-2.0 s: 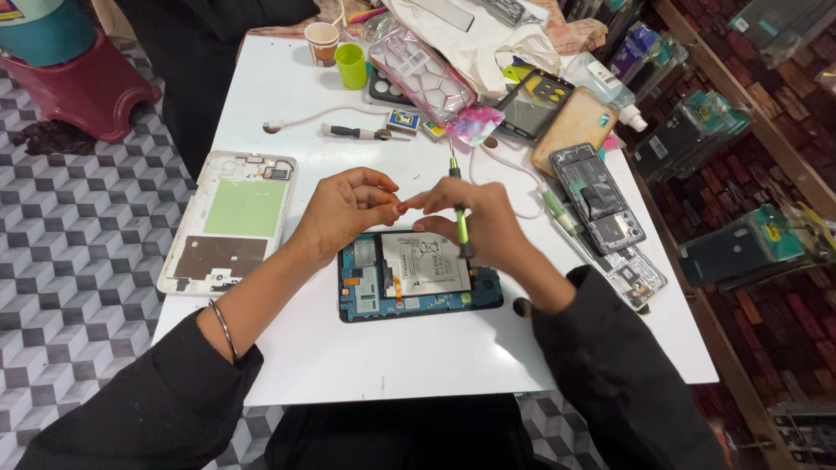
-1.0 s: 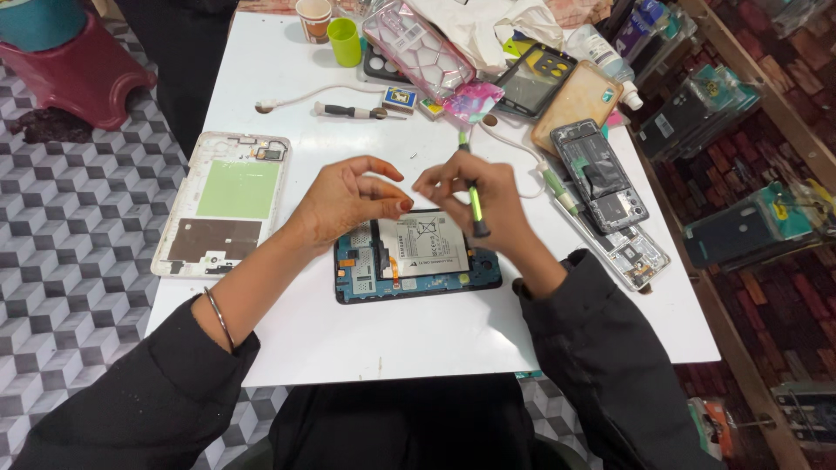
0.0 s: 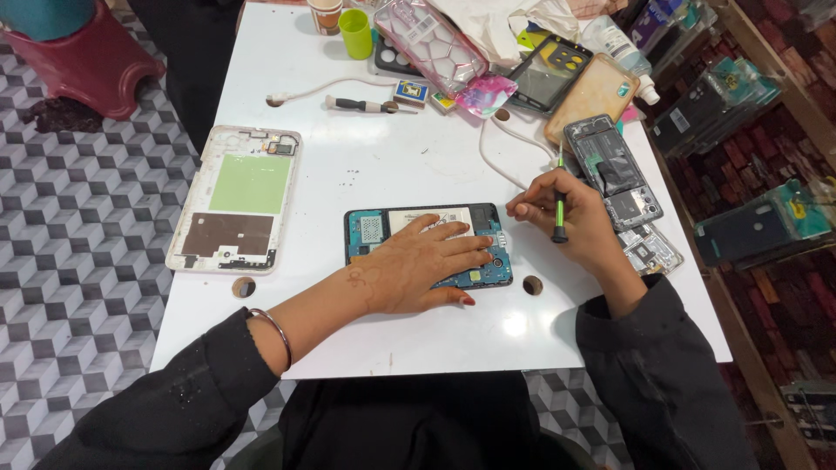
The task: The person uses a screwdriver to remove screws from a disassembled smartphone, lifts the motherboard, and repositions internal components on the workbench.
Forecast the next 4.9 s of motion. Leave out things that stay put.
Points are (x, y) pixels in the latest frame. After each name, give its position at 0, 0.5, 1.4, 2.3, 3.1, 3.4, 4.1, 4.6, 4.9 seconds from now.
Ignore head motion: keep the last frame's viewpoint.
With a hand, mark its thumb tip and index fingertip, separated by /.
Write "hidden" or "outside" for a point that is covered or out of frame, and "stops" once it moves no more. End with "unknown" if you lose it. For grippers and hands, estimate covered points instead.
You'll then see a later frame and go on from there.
green and black precision screwdriver: (559, 196) (566, 193) (566, 192) (576, 186) (596, 179) (589, 184) (550, 208) (546, 212) (544, 217)
right hand: (519, 208)/(529, 198) (524, 203)/(551, 183) (533, 191)/(554, 180) (535, 190)/(561, 174) (553, 176)/(576, 163) (540, 189)/(565, 173) (521, 224)/(537, 222) (527, 225)/(539, 223) (526, 229)/(532, 227)

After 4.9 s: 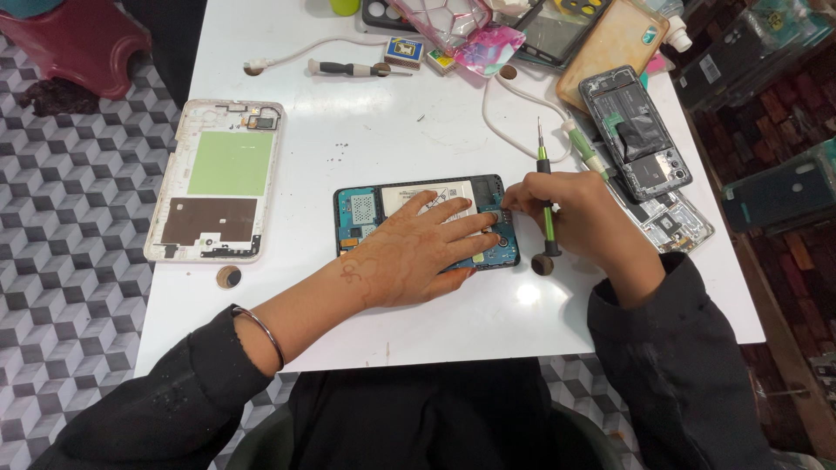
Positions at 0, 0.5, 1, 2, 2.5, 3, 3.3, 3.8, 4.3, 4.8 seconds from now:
green and black precision screwdriver: (546, 196) (551, 194) (605, 141) (560, 150) (559, 150) (556, 157) (544, 175) stops
left hand: (466, 279)/(494, 241) (464, 279)/(493, 241) (463, 277)/(496, 241) (477, 274)/(505, 246) (477, 274)/(506, 247) (476, 275)/(505, 247) (474, 275)/(500, 248) (474, 276)/(497, 248) (523, 229)/(496, 206) (529, 221)/(503, 219)
right hand: (527, 210)/(534, 207) (527, 206)/(514, 195) (590, 133)/(597, 108) (541, 163)/(598, 112) (537, 165)/(597, 113) (534, 168)/(591, 120) (529, 186)/(570, 155) (539, 183)/(583, 156) (520, 214)/(579, 166) (528, 194)/(580, 156)

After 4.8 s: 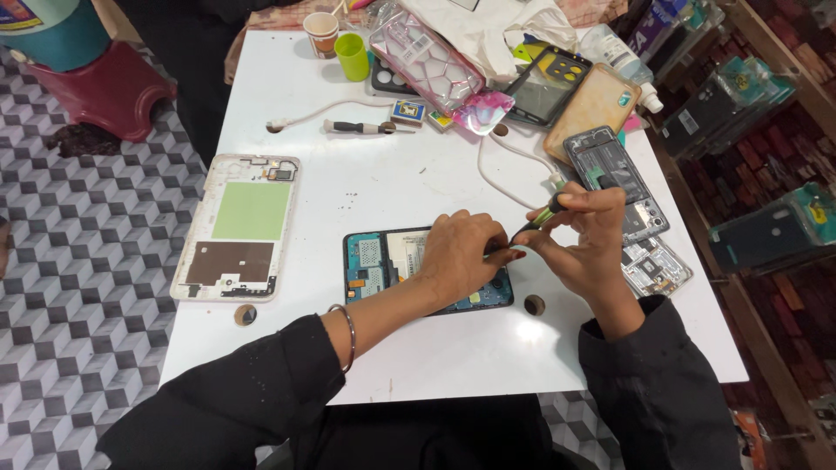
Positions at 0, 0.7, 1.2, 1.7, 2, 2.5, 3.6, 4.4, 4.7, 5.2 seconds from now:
left hand: (523, 258)/(498, 256) (517, 256)/(498, 256) (514, 256)/(503, 253) (517, 297)/(497, 258) (517, 297)/(495, 261) (517, 296)/(494, 263) (517, 295)/(492, 263) (517, 295)/(493, 262) (512, 313)/(495, 266) (513, 312)/(495, 269)
right hand: (521, 233)/(567, 199) (531, 230)/(588, 197) (549, 220)/(580, 192) (561, 210)/(583, 195) (557, 214)/(582, 196) (555, 211)/(587, 195) (562, 212)/(573, 197) (566, 209)/(587, 196) (573, 209)/(589, 202) (577, 209)/(586, 200)

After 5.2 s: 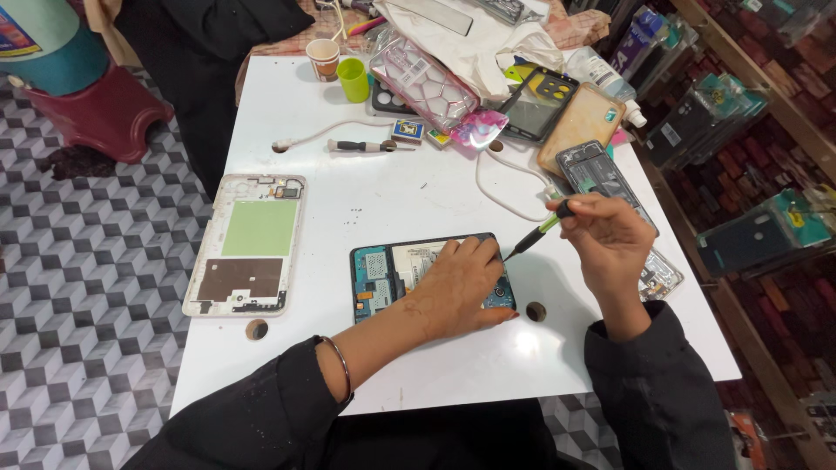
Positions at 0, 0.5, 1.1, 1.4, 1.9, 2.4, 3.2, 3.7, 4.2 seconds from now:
green and black precision screwdriver: (539, 231) (536, 223) (527, 221) (529, 224) (535, 217) (534, 218) (545, 206) stops
left hand: (509, 319)/(490, 279) (515, 316)/(496, 266) (516, 313)/(498, 258) (511, 319)/(496, 257) (510, 316)/(498, 262) (511, 312)/(498, 263) (513, 315)/(496, 266) (514, 315)/(496, 267) (494, 255)/(480, 224)
right hand: (566, 219)/(573, 210) (561, 219)/(567, 198) (520, 240)/(545, 192) (513, 247)/(548, 196) (530, 227)/(559, 191) (533, 222)/(557, 195) (533, 217)/(568, 180) (540, 215)/(567, 186) (541, 217)/(568, 187)

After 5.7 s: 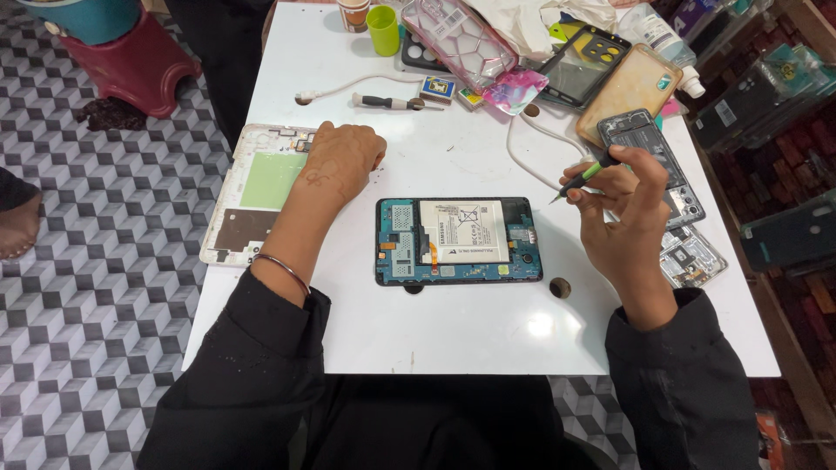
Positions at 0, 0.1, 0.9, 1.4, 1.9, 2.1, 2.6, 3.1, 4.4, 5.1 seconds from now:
green and black precision screwdriver: (581, 178) (582, 178) (606, 170) (569, 181) (602, 250) (596, 255) (568, 287) (584, 231) (564, 231) (622, 148)
left hand: (358, 161)/(370, 170) (360, 161)/(370, 167) (453, 157)/(454, 158) (542, 258)/(541, 248) (532, 256)/(527, 243) (527, 254)/(525, 242) (514, 262)/(506, 254) (524, 232)/(518, 238) (509, 296)/(527, 242) (512, 298)/(533, 228)
right hand: (578, 184)/(618, 150) (578, 183)/(618, 153) (590, 180)/(646, 135) (565, 196)/(582, 150) (540, 241)/(537, 227) (529, 249)/(532, 231) (520, 245)/(516, 237) (534, 213)/(531, 211) (557, 235)/(546, 223) (610, 163)/(603, 153)

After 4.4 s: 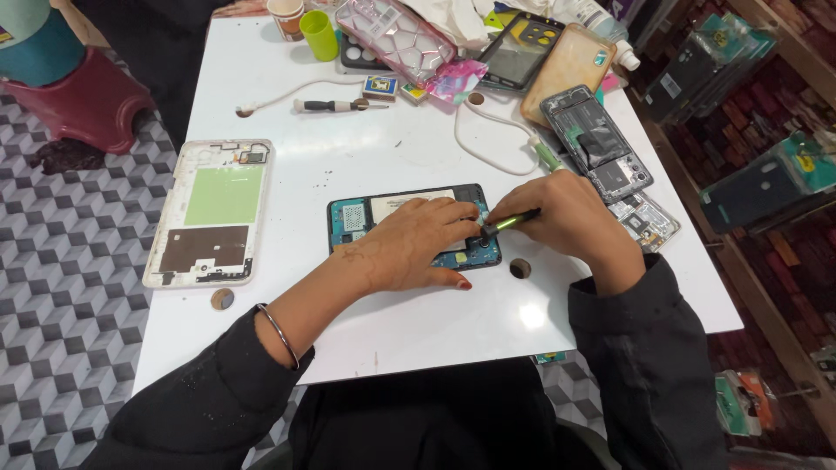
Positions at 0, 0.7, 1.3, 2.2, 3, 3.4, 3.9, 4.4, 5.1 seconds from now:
green and black precision screwdriver: (512, 221) (554, 134) (527, 162) (518, 170) (512, 182) stops
left hand: (465, 291)/(479, 235) (469, 293)/(483, 221) (468, 285)/(475, 240) (470, 283)/(476, 240) (322, 171)/(324, 162) (326, 169)/(327, 165) (331, 162)/(325, 164) (334, 164)/(331, 164) (320, 168)/(315, 167)
right hand: (507, 225)/(494, 215) (545, 149)/(537, 140) (518, 178)/(553, 114) (508, 187)/(533, 133) (508, 193)/(527, 151) stops

